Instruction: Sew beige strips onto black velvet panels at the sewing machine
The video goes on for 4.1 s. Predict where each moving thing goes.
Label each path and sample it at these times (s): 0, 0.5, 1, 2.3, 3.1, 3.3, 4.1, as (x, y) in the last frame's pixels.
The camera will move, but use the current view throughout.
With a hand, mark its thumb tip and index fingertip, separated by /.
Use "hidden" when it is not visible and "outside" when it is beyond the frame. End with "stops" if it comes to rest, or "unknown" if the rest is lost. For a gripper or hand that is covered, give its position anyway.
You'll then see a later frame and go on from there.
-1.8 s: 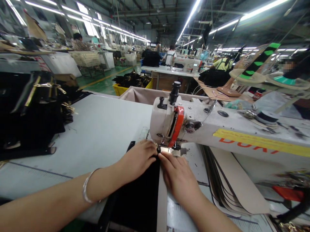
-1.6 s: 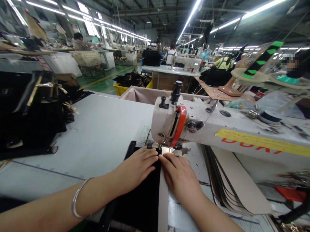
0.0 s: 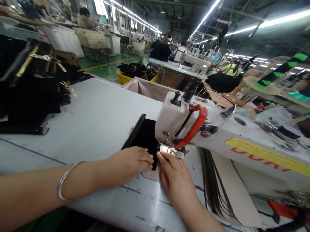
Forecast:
black velvet panel: (144, 139) (147, 128) (147, 124) hidden hidden hidden hidden
beige strip: (155, 166) (153, 154) (155, 147) hidden hidden hidden hidden
beige strip: (234, 187) (234, 187) (234, 187) (226, 181) (169, 194) (153, 198) (147, 192)
left hand: (144, 170)/(153, 172) (153, 149)/(156, 153) (152, 142)/(157, 147) (145, 147)/(150, 138) (144, 153)/(151, 151) (146, 162)/(153, 158) (148, 167)/(157, 153)
right hand: (164, 168)/(157, 153) (164, 167)/(157, 153) (164, 165)/(158, 151) (229, 186)/(237, 169) unknown

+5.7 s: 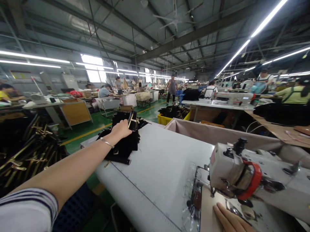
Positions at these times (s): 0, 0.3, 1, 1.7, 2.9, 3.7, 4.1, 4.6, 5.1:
beige strip: hidden (209, 223) outside outside outside outside (216, 226) (210, 205) (212, 197)
black velvet panel: (132, 128) (132, 120) (173, 207) outside (201, 212) (201, 192) (200, 179) (200, 167) (200, 165)
left hand: (131, 132)/(128, 125) (127, 123)/(124, 107) (191, 181)/(188, 179) (208, 193)/(208, 197) outside outside (204, 219)/(216, 226) (208, 200)/(215, 206) (207, 191)/(213, 200)

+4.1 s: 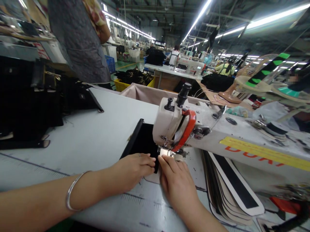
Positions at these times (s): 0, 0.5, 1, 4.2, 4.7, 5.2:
beige strip: (156, 173) (154, 159) (157, 152) hidden hidden hidden
black velvet panel: (142, 142) (145, 129) (145, 127) hidden hidden hidden
beige strip: (235, 182) (235, 182) (235, 182) hidden hidden (152, 170)
black velvet panel: (23, 88) (23, 88) (23, 88) (15, 92) outside (8, 89)
left hand: (146, 173)/(155, 173) (152, 156)/(158, 158) (153, 148)/(158, 154) (54, 87)/(30, 74) outside (6, 83)/(2, 75)

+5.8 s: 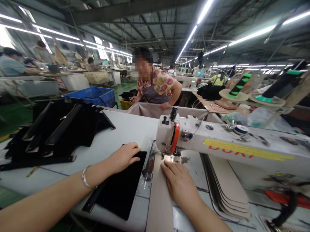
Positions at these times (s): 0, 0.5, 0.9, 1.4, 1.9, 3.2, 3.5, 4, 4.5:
beige strip: (160, 198) (163, 203) (165, 206) (167, 203) (168, 199) (167, 190) (165, 184) (163, 177) (161, 164)
black velvet panel: (119, 185) (135, 200) (140, 199) (143, 195) (147, 193) (150, 167) (150, 159) (151, 149) (152, 139)
left hand: (139, 156)/(141, 153) (155, 163)/(159, 161) (158, 162)/(158, 163) (159, 158)/(163, 159) (158, 174)/(164, 166) (150, 208)/(163, 205) (149, 196)/(163, 195) (154, 176)/(163, 177) (159, 161)/(164, 164)

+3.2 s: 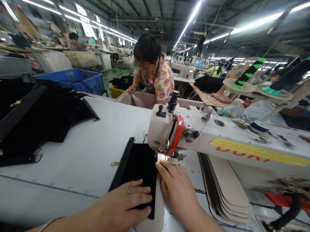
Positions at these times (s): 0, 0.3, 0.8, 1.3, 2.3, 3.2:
beige strip: (158, 193) (156, 186) (154, 178) (152, 162) (155, 155) hidden
black velvet panel: (137, 173) (138, 161) (140, 146) (142, 134) (141, 130) (146, 105)
beige strip: (229, 180) (229, 180) (229, 180) (229, 180) (229, 180) (222, 178)
left hand: (137, 220)/(152, 214) (136, 203)/(153, 200) (144, 178)/(154, 178) (149, 159)/(155, 162) (149, 153)/(154, 156) (143, 144)/(148, 137)
right hand: (167, 177)/(156, 164) (167, 176)/(157, 163) (164, 176)/(156, 163) (165, 176)/(157, 162) (163, 174)/(157, 159) (220, 182)/(225, 167)

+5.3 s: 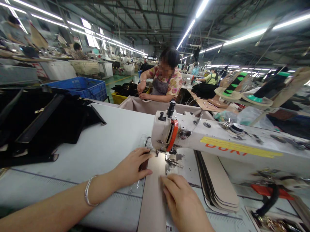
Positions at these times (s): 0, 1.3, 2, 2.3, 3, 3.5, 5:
beige strip: (154, 193) (154, 174) (153, 193) (154, 194) (161, 197) (161, 199) (160, 184)
black velvet panel: (54, 121) (51, 114) (110, 183) (125, 191) (136, 196) (137, 201) (141, 164)
left hand: (150, 172)/(154, 156) (41, 106)/(35, 105) (131, 154)/(132, 151) (145, 153)/(149, 155) (153, 154)/(156, 155) (154, 172)/(158, 165) (143, 199)/(157, 198)
right hand: (168, 190)/(159, 181) (162, 177)/(160, 166) (164, 173)/(156, 164) (162, 172)/(157, 162) (163, 171)/(158, 158) (164, 172)/(158, 160) (166, 173)/(159, 163)

